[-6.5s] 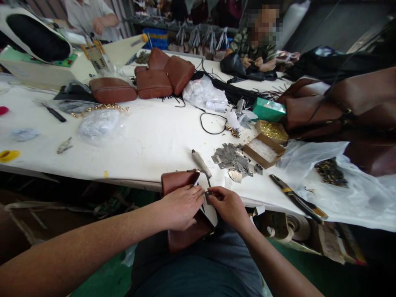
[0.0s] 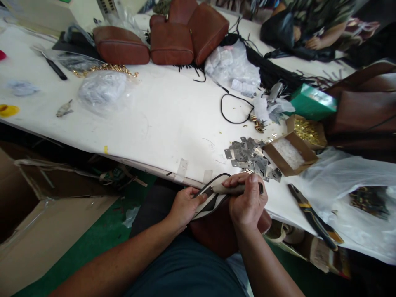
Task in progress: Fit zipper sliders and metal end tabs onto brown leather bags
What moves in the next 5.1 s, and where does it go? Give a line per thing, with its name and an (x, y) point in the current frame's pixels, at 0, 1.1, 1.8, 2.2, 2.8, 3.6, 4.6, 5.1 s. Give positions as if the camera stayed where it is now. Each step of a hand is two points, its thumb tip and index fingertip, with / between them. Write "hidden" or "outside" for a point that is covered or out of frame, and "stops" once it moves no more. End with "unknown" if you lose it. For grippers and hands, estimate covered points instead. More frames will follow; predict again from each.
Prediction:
brown leather bag: (223, 221) (221, 222) (233, 235) (220, 225) (215, 240) (225, 244) (215, 243) (219, 244)
grey-handled hand tool: (234, 189) (232, 196) (213, 200) (280, 182) (279, 202) stops
small metal backing plate: (207, 192) hidden hidden (210, 200) (212, 215) (228, 223) hidden hidden
white tape strip: hidden hidden hidden hidden (282, 240) (283, 239) (291, 272) (297, 265)
left hand: (210, 194)/(204, 196) (208, 195)/(203, 197) (210, 199)/(204, 201) (205, 205)/(203, 202) (209, 217)/(204, 215) (226, 225)/(223, 222) (227, 223)/(217, 215) (226, 221)/(217, 211)
right hand: (253, 174)/(239, 184) (241, 197)/(230, 200) (220, 204)/(214, 211) (291, 195)/(292, 202) (288, 227)/(281, 226) (287, 241)/(281, 243) (229, 220)/(235, 224) (231, 225)/(235, 229)

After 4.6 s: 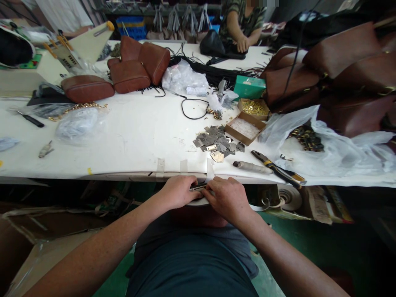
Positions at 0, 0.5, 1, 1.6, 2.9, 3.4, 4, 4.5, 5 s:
brown leather bag: (198, 211) (202, 212) (199, 201) (211, 206) hidden hidden hidden hidden hidden
brown leather bag: (87, 88) (87, 88) (87, 88) (87, 88) (87, 88) (87, 88) (87, 88) (91, 82) (117, 82)
white tape strip: (255, 207) (259, 201) (261, 208) (252, 194) hidden hidden hidden hidden hidden
right hand: (204, 189)/(210, 192) (206, 192)/(212, 196) (207, 230)/(208, 233) (248, 180)/(246, 191) unknown

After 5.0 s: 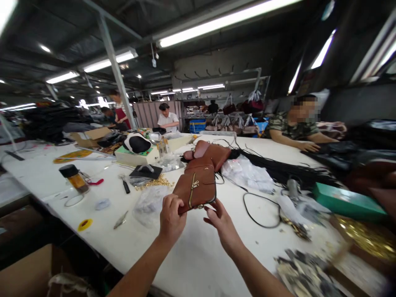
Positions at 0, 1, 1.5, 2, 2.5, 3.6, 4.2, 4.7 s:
brown leather bag: (196, 186) (226, 284) (225, 275) stops
gold metal clasp: hidden hidden (308, 236) outside outside outside outside outside
left hand: (184, 207)/(182, 207) outside outside outside outside outside outside outside
right hand: (207, 208)/(207, 200) outside (312, 245)/(309, 239) outside outside outside outside outside

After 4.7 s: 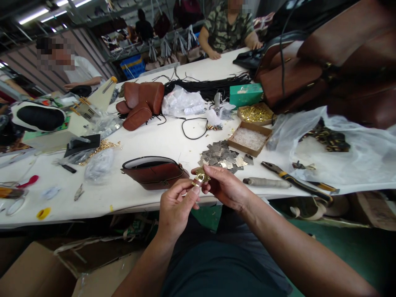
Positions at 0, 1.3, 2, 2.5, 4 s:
brown leather bag: (155, 172) (155, 172) (154, 175) (149, 177) (143, 177)
gold metal clasp: (201, 177) (192, 180) (169, 183) (152, 177) (140, 174)
left hand: (199, 189)/(201, 185) (187, 182)/(189, 186) (132, 178)/(135, 164) (130, 175)/(136, 172) (127, 176)/(137, 171)
right hand: (204, 166)/(195, 174) (198, 182)/(197, 177) (170, 183)/(172, 184) (154, 176)/(156, 179) (141, 173)/(143, 176)

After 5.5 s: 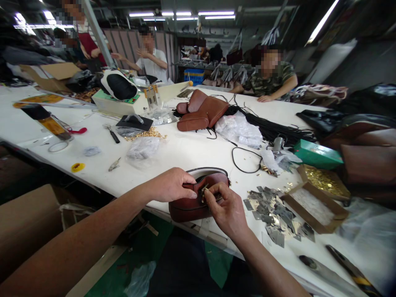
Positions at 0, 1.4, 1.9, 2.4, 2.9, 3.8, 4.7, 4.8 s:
brown leather bag: (197, 196) (207, 197) (212, 220) (229, 239) (227, 285) outside outside outside
gold metal clasp: (205, 193) (213, 203) (218, 235) (236, 248) (234, 268) (222, 275) outside outside
left hand: (195, 196)/(190, 196) (204, 202)/(202, 203) (208, 227)/(209, 227) (231, 238)/(231, 236) (229, 264)/(235, 261) (216, 294)/(222, 273) outside/(230, 291) outside
right hand: (206, 190)/(208, 198) (220, 207)/(218, 202) (221, 240)/(223, 230) (241, 240)/(244, 240) (241, 252)/(248, 263) (225, 281)/(224, 285) outside outside

